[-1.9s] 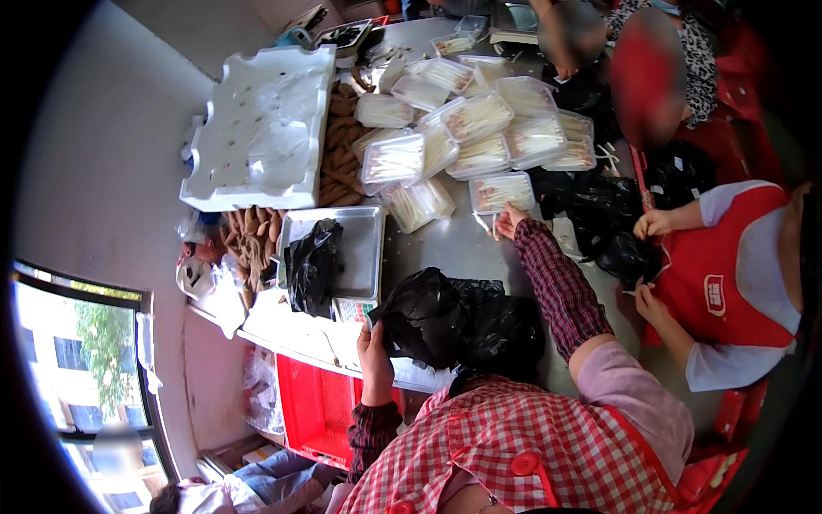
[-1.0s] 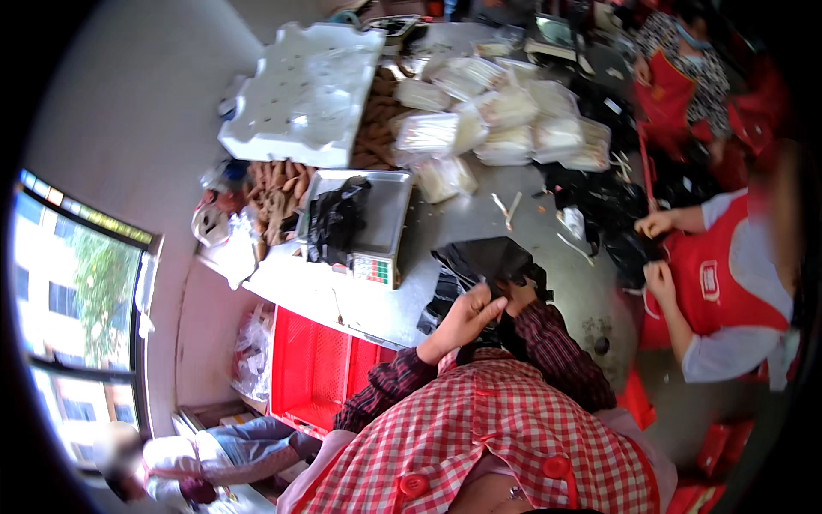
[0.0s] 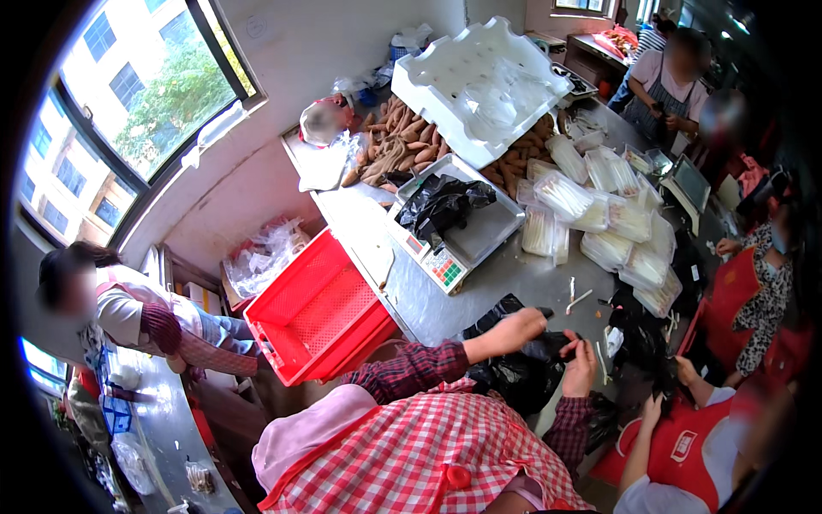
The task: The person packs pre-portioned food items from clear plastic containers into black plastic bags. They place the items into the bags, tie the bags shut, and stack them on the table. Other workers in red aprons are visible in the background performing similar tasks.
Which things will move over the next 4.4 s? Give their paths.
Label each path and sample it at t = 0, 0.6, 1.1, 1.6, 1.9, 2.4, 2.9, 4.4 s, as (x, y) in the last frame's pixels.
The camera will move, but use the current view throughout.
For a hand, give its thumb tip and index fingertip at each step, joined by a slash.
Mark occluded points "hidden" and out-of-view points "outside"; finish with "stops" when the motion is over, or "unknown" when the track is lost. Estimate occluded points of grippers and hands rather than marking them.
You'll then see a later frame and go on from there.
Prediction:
black plastic bag: (546, 353) (548, 377) (543, 375) (522, 365) (526, 367) (515, 374) (524, 370) (590, 388)
crumpled black plastic bag: (441, 206) (441, 206) (441, 206) (441, 206) (441, 206) (441, 206) (441, 206) (408, 198)
left hand: (542, 324)/(548, 313) (554, 355)/(562, 356) (549, 345)/(548, 353) (512, 363)/(507, 356) (523, 346)/(523, 354) (528, 344)/(533, 342) (509, 375)/(511, 364) (395, 180)/(403, 185)
right hand: (581, 341)/(574, 343) (585, 365)/(576, 368) (583, 358)/(574, 354) (559, 363)/(556, 354) (563, 359)/(586, 343) (537, 353)/(552, 336) (565, 361)/(568, 357) (570, 391)/(567, 397)

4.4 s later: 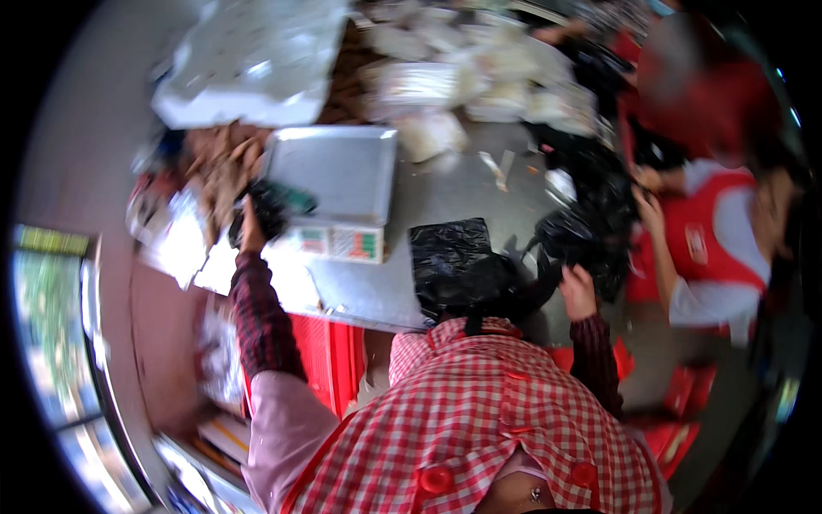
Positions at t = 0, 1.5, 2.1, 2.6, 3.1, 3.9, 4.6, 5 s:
clear plastic container of pale stalks: (417, 85) (417, 85) (417, 85) (417, 85) (417, 85) (407, 86) (524, 257) (510, 258)
black plastic bag: (450, 251) (491, 204) (525, 240) (517, 237) (489, 248) (415, 244) (429, 212) (482, 217)
crumpled black plastic bag: (261, 212) (244, 224) stops
left hand: (234, 211)/(246, 205) (489, 239)/(489, 231) (468, 245)/(453, 222) (442, 225)/(438, 228) (445, 270)/(447, 248) (374, 272)/(381, 261) (398, 247)/(405, 234) (468, 266)/(478, 265)
right hand: (559, 264)/(559, 270) (535, 240)/(520, 235) (517, 247)/(508, 244) (581, 241)/(578, 231) (552, 225)/(558, 231) (396, 95)/(385, 117) (531, 222)/(507, 225) (500, 222)/(489, 221)

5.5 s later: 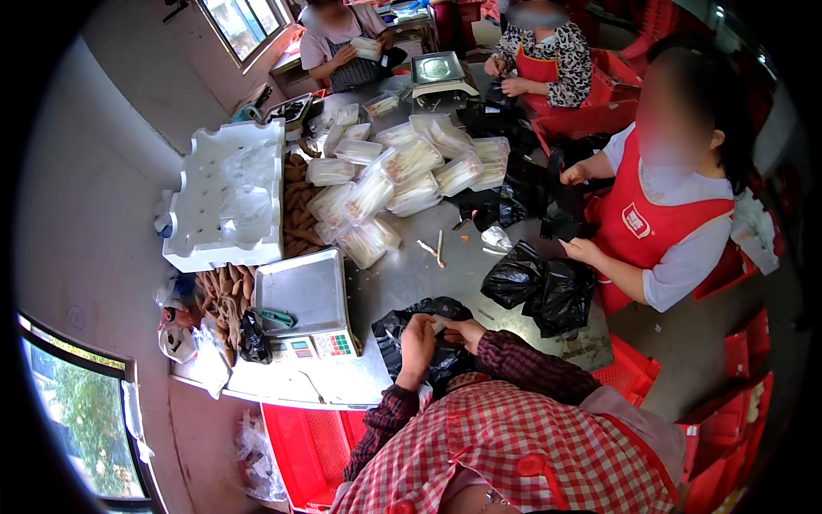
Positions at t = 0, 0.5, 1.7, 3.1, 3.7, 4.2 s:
black plastic bag: (437, 324) (430, 320) (471, 316) (458, 325) (461, 301) (451, 311)
left hand: (427, 324)/(428, 318) (415, 339)/(416, 329) (453, 337)/(447, 325) (447, 345)/(439, 344) (450, 328)/(457, 310) (454, 345)/(446, 343)
right hand: (445, 321)/(444, 324) (477, 304)/(477, 300) (456, 314)/(446, 313) (488, 298)/(483, 296) (453, 325)/(459, 292) (482, 305)/(479, 304)

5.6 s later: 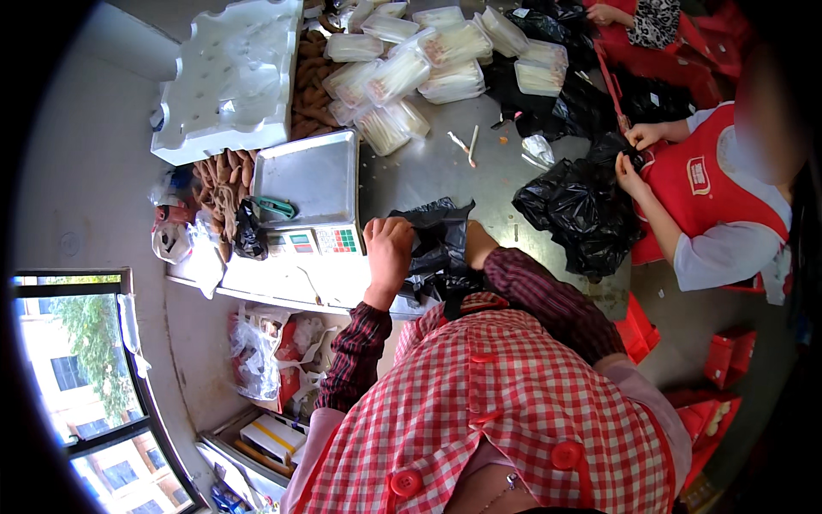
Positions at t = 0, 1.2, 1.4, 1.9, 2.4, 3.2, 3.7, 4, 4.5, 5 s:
clear plastic container of pale stalks: (456, 44) (456, 44) (456, 44) (456, 44) (456, 44) (456, 44) (473, 62) (477, 230) (467, 208) (474, 222)
black plastic bag: (434, 234) (429, 204) (435, 205) (434, 211) (472, 202) (427, 209) (378, 187) (437, 161) (477, 213) (465, 223)
left hand: (407, 232)/(408, 228) (393, 215)/(390, 227) (399, 215)/(394, 227) (404, 218)/(400, 223) (442, 233)/(436, 231) (387, 218)/(380, 215) (343, 206)/(347, 208) (393, 184)/(389, 178) (458, 232)/(456, 233) (402, 211)/(408, 218)
right hand: (460, 244)/(449, 230) (457, 207)/(459, 222) (476, 192)/(466, 210) (460, 214)/(456, 215) (468, 214)/(463, 203) (464, 101)/(464, 114) (494, 70)/(490, 75) (498, 195)/(477, 204) (463, 206)/(461, 206) (512, 214)/(516, 210)

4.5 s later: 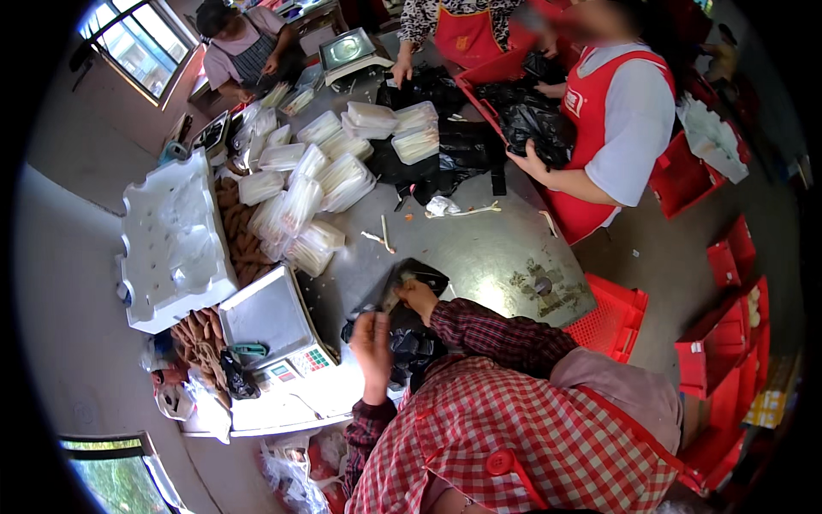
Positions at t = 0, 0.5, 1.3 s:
black plastic bag: (405, 293) (397, 306) (417, 328)
left hand: (388, 318)/(387, 320) (339, 320)/(347, 323) (418, 297)/(428, 312)
right hand: (398, 289)/(397, 290) (439, 277)/(441, 272) (429, 298)/(426, 310)

